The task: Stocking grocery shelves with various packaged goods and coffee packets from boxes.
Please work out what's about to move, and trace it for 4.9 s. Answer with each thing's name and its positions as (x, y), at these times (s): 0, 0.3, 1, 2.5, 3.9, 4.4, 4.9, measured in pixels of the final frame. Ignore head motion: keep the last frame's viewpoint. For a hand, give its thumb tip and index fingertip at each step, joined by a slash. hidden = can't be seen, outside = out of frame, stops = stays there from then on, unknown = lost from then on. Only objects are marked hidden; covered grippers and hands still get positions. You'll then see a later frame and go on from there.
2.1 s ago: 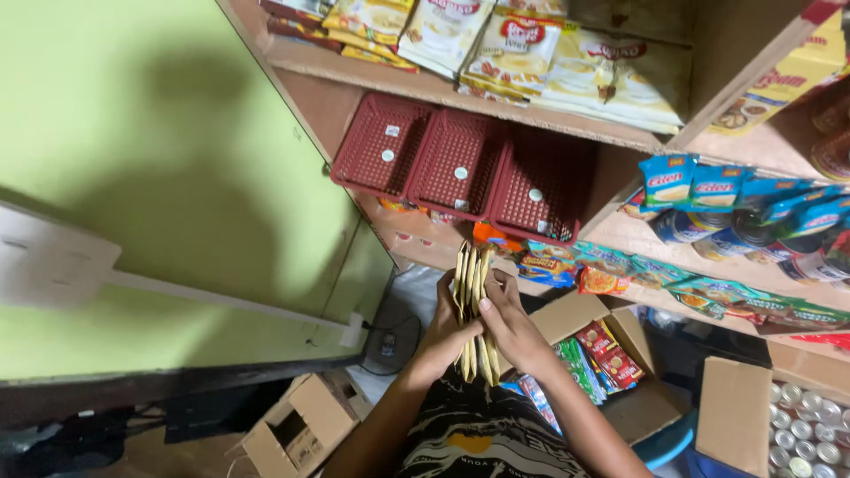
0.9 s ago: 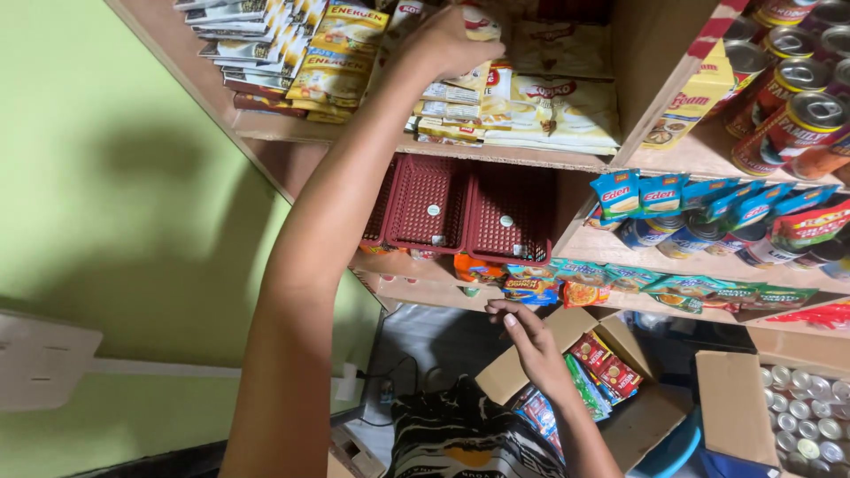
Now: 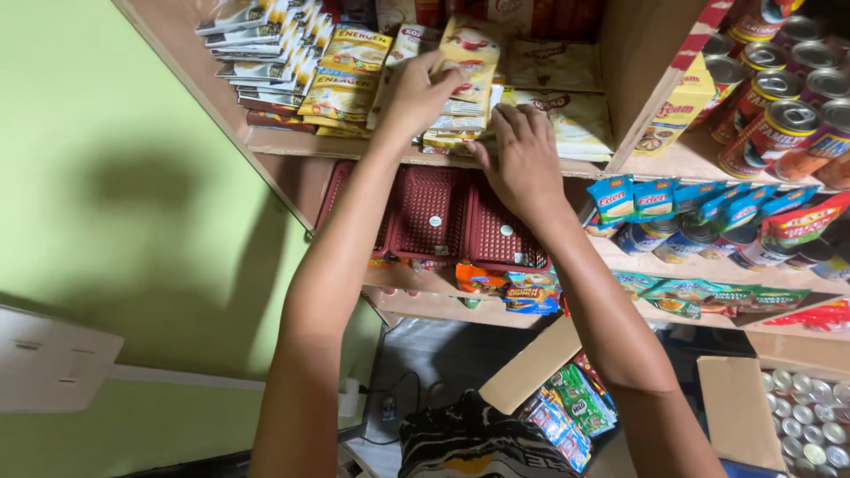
blue and white milk sachet strip: hidden hidden hidden (550, 435) (540, 437) (577, 376) (571, 385)
left hand: (461, 76)/(453, 71) (478, 77)/(456, 59) (480, 70)/(457, 61) (547, 396)/(542, 395) (523, 423)/(517, 414) (571, 389)/(566, 379) (566, 363)/(557, 347)
right hand: (472, 146)/(498, 109) (462, 154)/(497, 108) (484, 111)/(520, 74) (572, 452)/(573, 453) (558, 433)/(556, 432) (603, 378)/(593, 363) (592, 405)/(582, 381)

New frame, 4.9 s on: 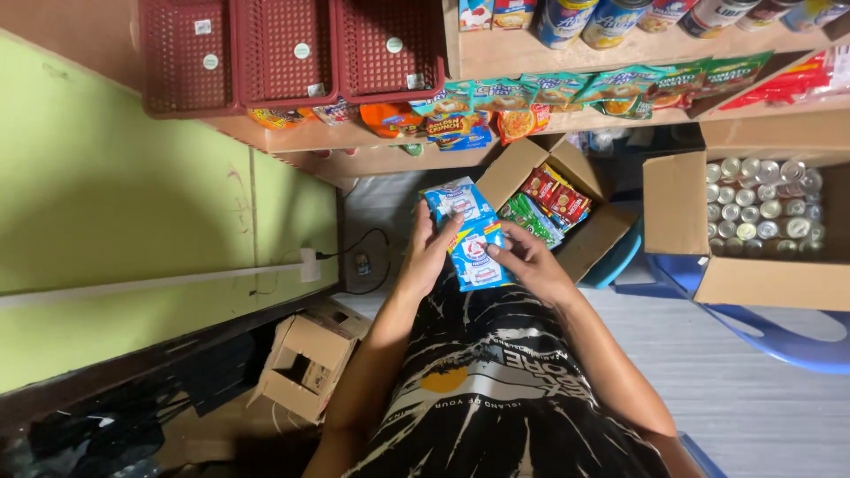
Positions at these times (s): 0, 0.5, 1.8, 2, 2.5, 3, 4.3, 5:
blue and white milk sachet strip: (467, 235) (472, 227) (484, 228) (468, 223) (461, 215) (411, 219) (460, 252) (488, 253)
left hand: (458, 215)/(452, 199) (458, 219)/(441, 190) (487, 241)/(464, 209) (474, 229)/(448, 201) (462, 221)/(436, 194) (405, 218)/(387, 201) (440, 236)/(439, 213) (479, 254)/(459, 237)
right hand: (489, 250)/(481, 228) (489, 256)/(484, 232) (503, 223)/(526, 218) (475, 255)/(480, 228) (481, 233)/(484, 221) (469, 282)/(465, 245) (509, 237)/(493, 218) (520, 232)/(497, 202)

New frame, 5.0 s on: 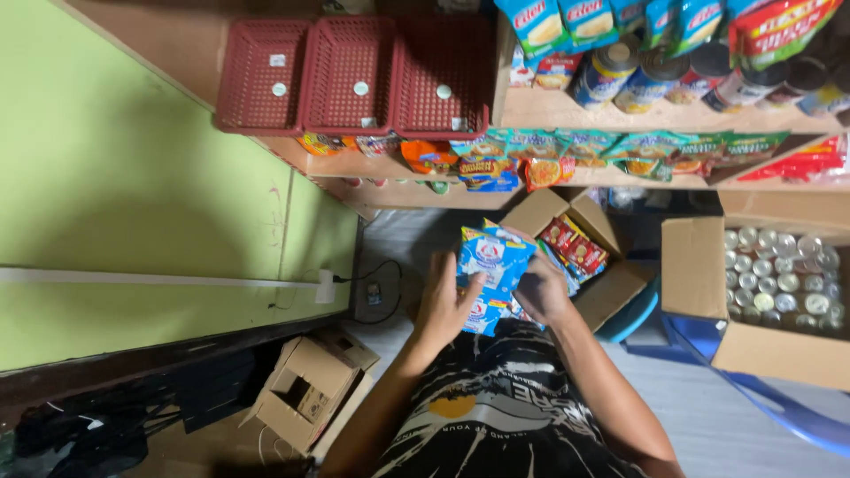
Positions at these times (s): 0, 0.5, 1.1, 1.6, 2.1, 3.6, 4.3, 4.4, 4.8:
blue and white milk sachet strip: (490, 276) (495, 256) (451, 256) (372, 160) (353, 77) (368, 77) (379, 82) stops
left hand: (482, 275)/(464, 257) (487, 272)/(463, 232) (446, 241)/(429, 216) (349, 138)/(351, 128) (333, 31)/(331, 23) (411, 104)/(347, 52) (411, 114)/(366, 66) (411, 136)/(377, 86) (443, 240)/(446, 221)
right hand: (523, 259)/(504, 229) (487, 262)/(508, 229) (463, 223)/(470, 195) (463, 225)/(456, 214) (461, 223)/(458, 215) (424, 234)/(421, 230) (427, 242)/(425, 236) (429, 249)/(428, 242) (445, 269)/(444, 264)

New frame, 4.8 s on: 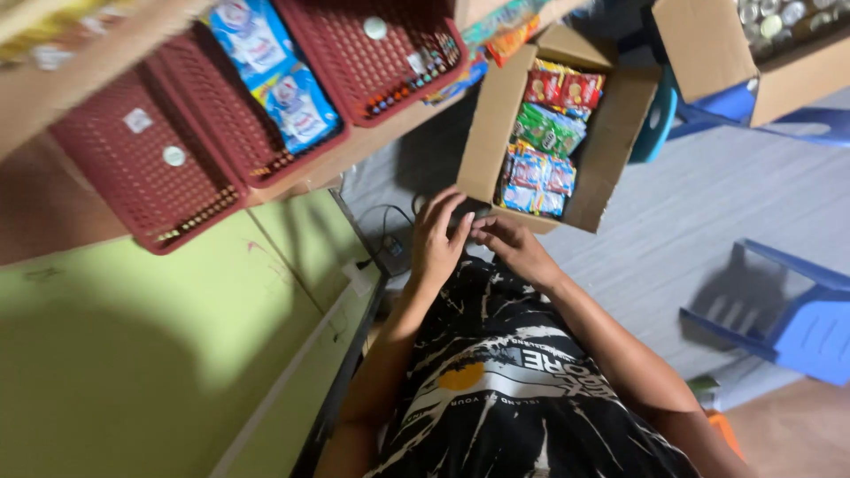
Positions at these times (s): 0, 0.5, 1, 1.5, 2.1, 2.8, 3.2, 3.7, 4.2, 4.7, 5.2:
blue and brown chocolate milk sachet strip: (538, 181) (538, 181) (515, 193) (509, 187) (537, 190) (575, 228) (602, 233) (609, 255) (597, 247) (582, 256) (500, 234)
left hand: (469, 215)/(460, 194) (479, 205)/(476, 204) (507, 229)/(496, 220) (514, 240)/(503, 235) (554, 214)/(533, 199) (553, 231)/(553, 216) (593, 246)/(587, 233) (604, 264)/(587, 279) (577, 247)/(573, 239) (578, 247)/(564, 247) (520, 254)/(472, 249)
right hand: (480, 236)/(472, 229) (519, 214)/(514, 215) (516, 204)/(519, 185) (507, 190)/(511, 183) (546, 170)/(536, 168) (601, 240)/(587, 215) (615, 211)/(611, 204) (608, 214)/(609, 209) (588, 216)/(578, 204) (567, 228)/(565, 225) (498, 202)/(492, 198)

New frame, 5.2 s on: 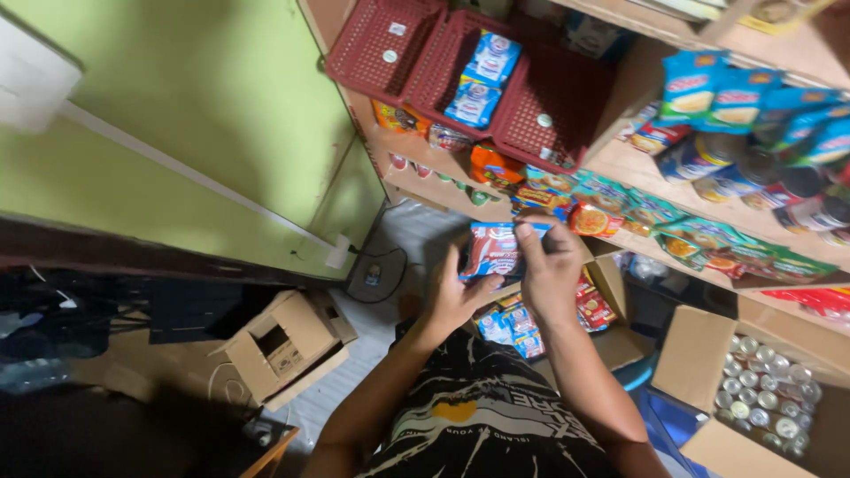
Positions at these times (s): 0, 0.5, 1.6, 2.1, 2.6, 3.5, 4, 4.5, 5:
blue and brown chocolate milk sachet strip: (501, 250) (418, 176) (350, 124) (369, 160) (404, 190) (409, 170) (403, 175) (400, 181) (423, 175)
left hand: (498, 273)/(477, 237) (420, 202)/(400, 175) (324, 96)/(330, 91) (329, 101)/(346, 93) (383, 158)/(395, 156) (406, 181)/(402, 151) (397, 189)/(398, 159) (401, 198)/(404, 172) (413, 187)/(418, 166)
right hand: (523, 227)/(521, 223) (429, 184)/(442, 154) (392, 225)/(397, 212) (438, 223)/(435, 214) (468, 195)/(466, 180) (451, 180)/(450, 160) (442, 206)/(437, 171) (441, 179)/(432, 154) (442, 161)/(470, 152)

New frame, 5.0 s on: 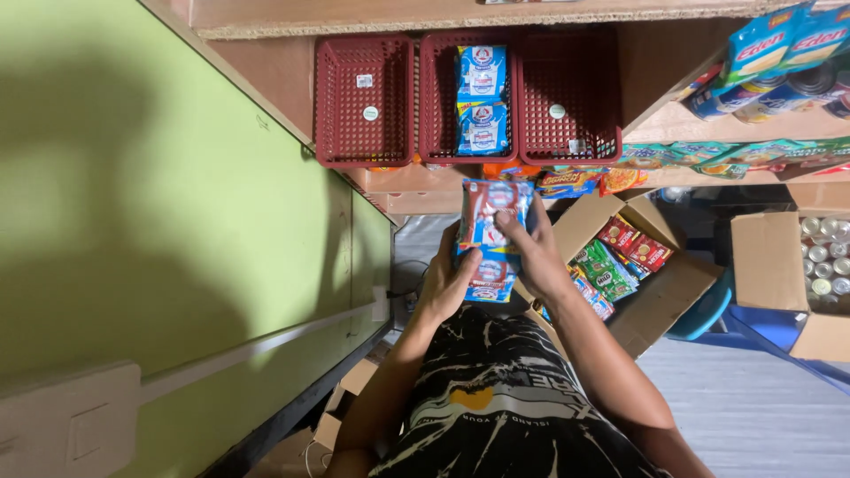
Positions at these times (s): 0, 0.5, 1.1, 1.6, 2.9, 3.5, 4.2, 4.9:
blue and brown chocolate milk sachet strip: (493, 240) (487, 242) (487, 247) (414, 176) (391, 89) (374, 85) stops
left hand: (478, 250)/(464, 218) (484, 255)/(453, 216) (493, 264)/(468, 218) (407, 192)/(376, 143) (429, 118)/(368, 59) (443, 145)/(405, 99) (542, 281)/(542, 247) (608, 297)/(605, 269)
right hand: (502, 215)/(514, 182) (493, 207)/(509, 176) (503, 202)/(513, 183) (513, 212)/(500, 191) (488, 230)/(480, 218) (509, 240)/(504, 226) (545, 280)/(540, 271) (614, 273)/(619, 269)

